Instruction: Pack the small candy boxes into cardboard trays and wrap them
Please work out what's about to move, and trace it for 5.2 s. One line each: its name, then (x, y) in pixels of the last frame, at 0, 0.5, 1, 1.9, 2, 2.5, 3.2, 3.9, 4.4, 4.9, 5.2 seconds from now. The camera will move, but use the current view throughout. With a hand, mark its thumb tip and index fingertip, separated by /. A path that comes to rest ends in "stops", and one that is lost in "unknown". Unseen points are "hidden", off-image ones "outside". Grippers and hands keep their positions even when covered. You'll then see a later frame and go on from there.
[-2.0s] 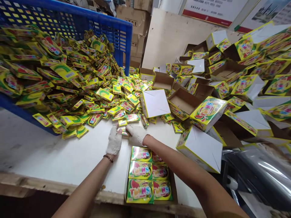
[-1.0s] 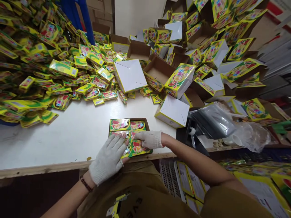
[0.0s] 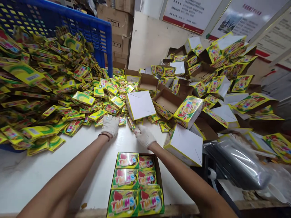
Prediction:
small yellow-green candy box: (131, 124) (132, 134) (125, 136) (148, 175) (147, 176) (145, 179) (150, 177) stops
small yellow-green candy box: (121, 121) (120, 132) (120, 133) hidden hidden hidden hidden hidden hidden hidden hidden
small yellow-green candy box: hidden hidden hidden hidden hidden (106, 122) (105, 122) (115, 134) (118, 130) stops
small watermelon-print candy boxes: hidden hidden hidden hidden hidden hidden (122, 128) (119, 141) (133, 140) (142, 134) (148, 159)
left hand: (118, 126)/(120, 122) (118, 132)/(120, 131) (121, 132)/(121, 131) (132, 176)/(135, 162) (132, 176)/(136, 162) (106, 127)/(104, 121) (108, 125)/(103, 123) (113, 138)/(113, 132) (124, 136)/(126, 133) (129, 139)/(130, 142) (145, 188)/(144, 189)
right hand: (135, 132)/(136, 131) (136, 133)/(135, 133) (126, 141)/(123, 135) (145, 171)/(143, 171) (145, 172)/(142, 169) (142, 174)/(142, 173) (120, 128)/(120, 125) (120, 142)/(119, 138) (136, 146)/(132, 135) (141, 135)/(138, 131) (146, 156)/(142, 153)

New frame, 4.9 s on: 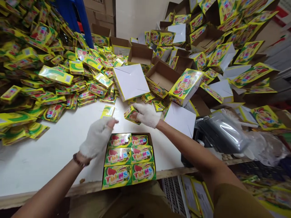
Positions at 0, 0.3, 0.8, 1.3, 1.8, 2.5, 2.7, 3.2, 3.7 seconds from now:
small watermelon-print candy boxes: (132, 115) (140, 139) (140, 140) (159, 125) (160, 126) (164, 131) (164, 131) (158, 130) (151, 134)
left hand: (117, 121)/(119, 124) (137, 163)/(137, 164) (135, 165)/(137, 157) (148, 152)/(151, 144) (142, 141)/(145, 140) (135, 140)/(136, 138) (135, 144)/(136, 142) (151, 151)/(149, 144) (133, 141)/(134, 135)
right hand: (132, 116)/(129, 112) (138, 136)/(134, 134) (138, 137)/(137, 138) (161, 116)/(160, 119) (161, 121)/(160, 123) (146, 134)/(144, 136) (146, 135)/(144, 135) (158, 137)/(158, 130) (155, 139)/(151, 133)

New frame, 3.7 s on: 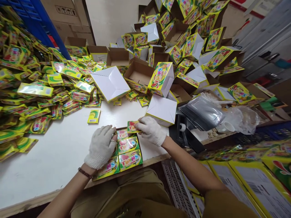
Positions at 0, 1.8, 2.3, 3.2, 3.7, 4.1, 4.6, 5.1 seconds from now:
small watermelon-print candy boxes: (133, 127) hidden hidden (126, 133) (126, 133) (126, 133) hidden hidden
clear plastic cover sheet: hidden (204, 108) (192, 110) (124, 122) (117, 150) stops
left hand: (117, 135)/(118, 131) (135, 147)/(138, 136) (134, 146)/(137, 136) (103, 122)/(80, 84) (101, 130)/(99, 135) (104, 133)/(106, 136) (138, 144)/(139, 131) (139, 146)/(139, 131)

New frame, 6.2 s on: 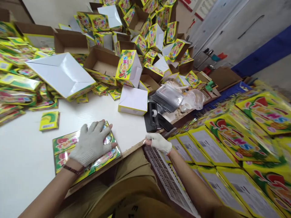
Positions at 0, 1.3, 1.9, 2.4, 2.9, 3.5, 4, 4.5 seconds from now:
cardboard tray filled with candy boxes: (86, 153) (85, 151) (90, 127) (90, 128) (88, 129) (86, 130) (90, 128) (92, 127)
clear plastic cover sheet: (86, 151) (85, 149) (90, 126) (90, 127) (88, 128) (87, 129) (90, 127) (92, 125)
left hand: (114, 141)/(110, 126) (81, 180)/(96, 166) (100, 149)/(104, 148) (100, 148)/(100, 149) (98, 150)/(101, 149) (96, 152)/(103, 143) (106, 141)/(104, 144) (71, 143)/(73, 138)
right hand: (143, 142)/(149, 145) (145, 128)/(146, 131) (161, 127)/(161, 130) (157, 131)/(160, 137) (147, 142)/(153, 146) (105, 142)/(113, 146) (109, 138)/(112, 141) (108, 116)/(110, 107)

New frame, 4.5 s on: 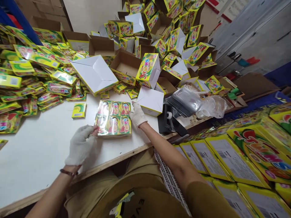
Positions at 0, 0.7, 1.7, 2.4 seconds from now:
left hand: (97, 130)/(98, 126) (116, 136)/(117, 139) (118, 135)/(118, 138) (116, 138)/(119, 137)
right hand: (127, 111)/(129, 104) (171, 127)/(169, 124) (166, 135)/(169, 141) (122, 131)/(124, 136)

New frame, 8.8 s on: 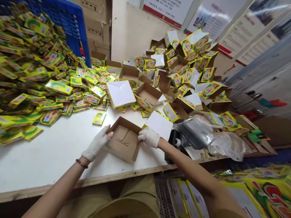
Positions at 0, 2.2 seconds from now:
empty printed cardboard tray: (125, 139) (122, 155)
right hand: (141, 140)/(141, 142) (123, 166)/(115, 163)

